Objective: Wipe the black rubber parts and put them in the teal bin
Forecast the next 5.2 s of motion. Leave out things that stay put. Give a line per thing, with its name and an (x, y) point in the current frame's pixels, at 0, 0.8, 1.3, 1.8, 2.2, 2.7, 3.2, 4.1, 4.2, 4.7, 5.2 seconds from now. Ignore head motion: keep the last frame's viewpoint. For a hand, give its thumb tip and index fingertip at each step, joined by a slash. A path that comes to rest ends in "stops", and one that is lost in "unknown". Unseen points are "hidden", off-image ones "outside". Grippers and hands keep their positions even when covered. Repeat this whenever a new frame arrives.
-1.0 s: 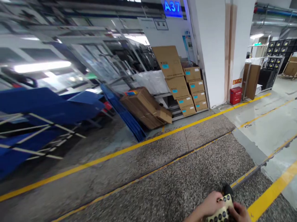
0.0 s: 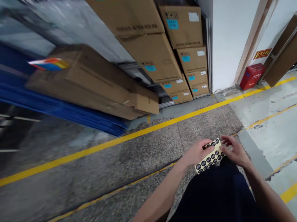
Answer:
yellow sheet of round black stickers: (210, 157) (178, 62) (177, 45) (179, 36) (184, 37) (182, 37) (178, 38) (180, 38) (182, 38) (184, 42) (183, 43)
left hand: (215, 149)/(215, 152) (180, 58)/(179, 65) (178, 46)/(179, 46) (180, 36)/(178, 35) (184, 35)/(186, 38) (183, 37)/(182, 36) (179, 33)/(180, 37) (179, 33)/(180, 39) (179, 34)/(180, 40) (181, 37)/(181, 43) (180, 37)/(181, 43)
right hand: (220, 149)/(218, 143) (182, 57)/(181, 60) (178, 40)/(179, 43) (181, 34)/(181, 35) (185, 35)/(183, 36) (182, 35)/(183, 39) (181, 35)/(181, 38) (180, 35)/(180, 38) (181, 36)/(180, 37) (181, 38)/(180, 39) (181, 41)/(180, 41)

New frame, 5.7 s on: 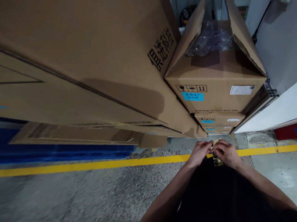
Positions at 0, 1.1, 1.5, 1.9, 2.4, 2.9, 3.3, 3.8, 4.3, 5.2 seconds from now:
yellow sheet of round black stickers: (216, 157) (215, 160) (212, 158) (209, 156) (206, 153) (204, 151) (204, 156) (209, 156) (205, 161) (194, 166)
round black sticker: (212, 148) (233, 94) (232, 94) stops
round black sticker: hidden hidden hidden hidden hidden hidden hidden (216, 146) (229, 126) (228, 126)
left hand: (215, 141)/(212, 147) (209, 147)/(208, 154) unknown
right hand: (214, 150)/(212, 152) (234, 95)/(233, 95) (234, 95)/(233, 95) (233, 93)/(235, 99) (210, 140)/(212, 130) (210, 144)/(209, 138) (206, 150)/(205, 149) (215, 144)/(214, 146) (231, 127)/(229, 129) (228, 127)/(227, 125)

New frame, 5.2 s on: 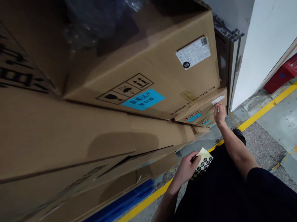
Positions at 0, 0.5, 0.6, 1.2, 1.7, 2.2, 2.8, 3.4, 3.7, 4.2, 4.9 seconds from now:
yellow sheet of round black stickers: (202, 163) (199, 163) (199, 163) (201, 164) (206, 152) (213, 147) (169, 199) outside outside outside (151, 221)
left hand: (201, 156)/(202, 153) (198, 157)/(200, 154) (198, 157)/(200, 154) (200, 156)/(201, 153) (203, 145)/(206, 144) (206, 146)/(209, 148) (164, 193)/(173, 184) outside outside (146, 218)/(155, 208) (147, 219)/(156, 206)
right hand: (217, 106)/(215, 104) (215, 106)/(214, 105) (215, 106)/(214, 104) (209, 116)/(212, 107) (208, 134)/(209, 137) (212, 133)/(213, 133) (168, 187)/(164, 185) outside outside/(147, 220) (152, 212)/(152, 207) (147, 215)/(149, 213)

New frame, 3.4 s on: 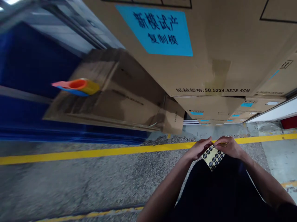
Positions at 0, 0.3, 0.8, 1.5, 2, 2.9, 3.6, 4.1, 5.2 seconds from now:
yellow sheet of round black stickers: (213, 157) (217, 154) (224, 145) (224, 143) (225, 146) (224, 145) (221, 141) (223, 149) (205, 168)
left hand: (212, 137)/(213, 147) (221, 141)/(219, 146) (224, 140)/(223, 140) (224, 140)/(223, 139) (224, 140)/(223, 139) (224, 138)/(224, 138) (222, 136)/(220, 131) (224, 144)/(224, 141) (203, 163)/(203, 166)
right hand: (215, 146)/(213, 145) (220, 144)/(220, 142) (227, 139)/(227, 136) (226, 137)/(226, 138) (228, 139)/(226, 137) (226, 137)/(225, 137) (223, 135)/(221, 136) (224, 139)/(222, 140) (212, 130)/(214, 130)

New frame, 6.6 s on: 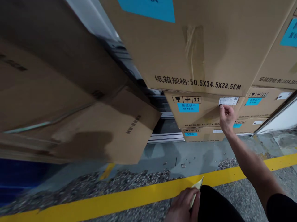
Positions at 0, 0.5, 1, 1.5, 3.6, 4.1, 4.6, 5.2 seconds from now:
yellow sheet of round black stickers: (197, 190) (199, 190) (199, 184) (200, 174) (196, 194) (198, 191) (194, 180) (195, 183)
round black sticker: hidden hidden hidden hidden hidden hidden (206, 169) (216, 140)
left hand: (198, 195)/(200, 194) (200, 195)/(202, 194) (195, 186)/(194, 183) (195, 181)/(194, 180) unknown
right hand: (222, 105)/(221, 106) (221, 105)/(222, 107) (207, 147)/(205, 149) (200, 164)/(199, 169) (195, 189)/(194, 188) (198, 188)/(197, 186) (208, 169)/(208, 172) (217, 140)/(217, 141)

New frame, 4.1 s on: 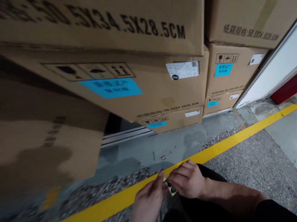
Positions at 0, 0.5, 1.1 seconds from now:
yellow sheet of round black stickers: (170, 186) (159, 180) (160, 183)
round black sticker: hidden (175, 161) (189, 124)
left hand: (165, 174)/(166, 180) (154, 171)/(162, 176) (162, 178)/(166, 190)
right hand: (168, 184)/(167, 182) (177, 162)/(178, 164) (189, 124)/(191, 125)

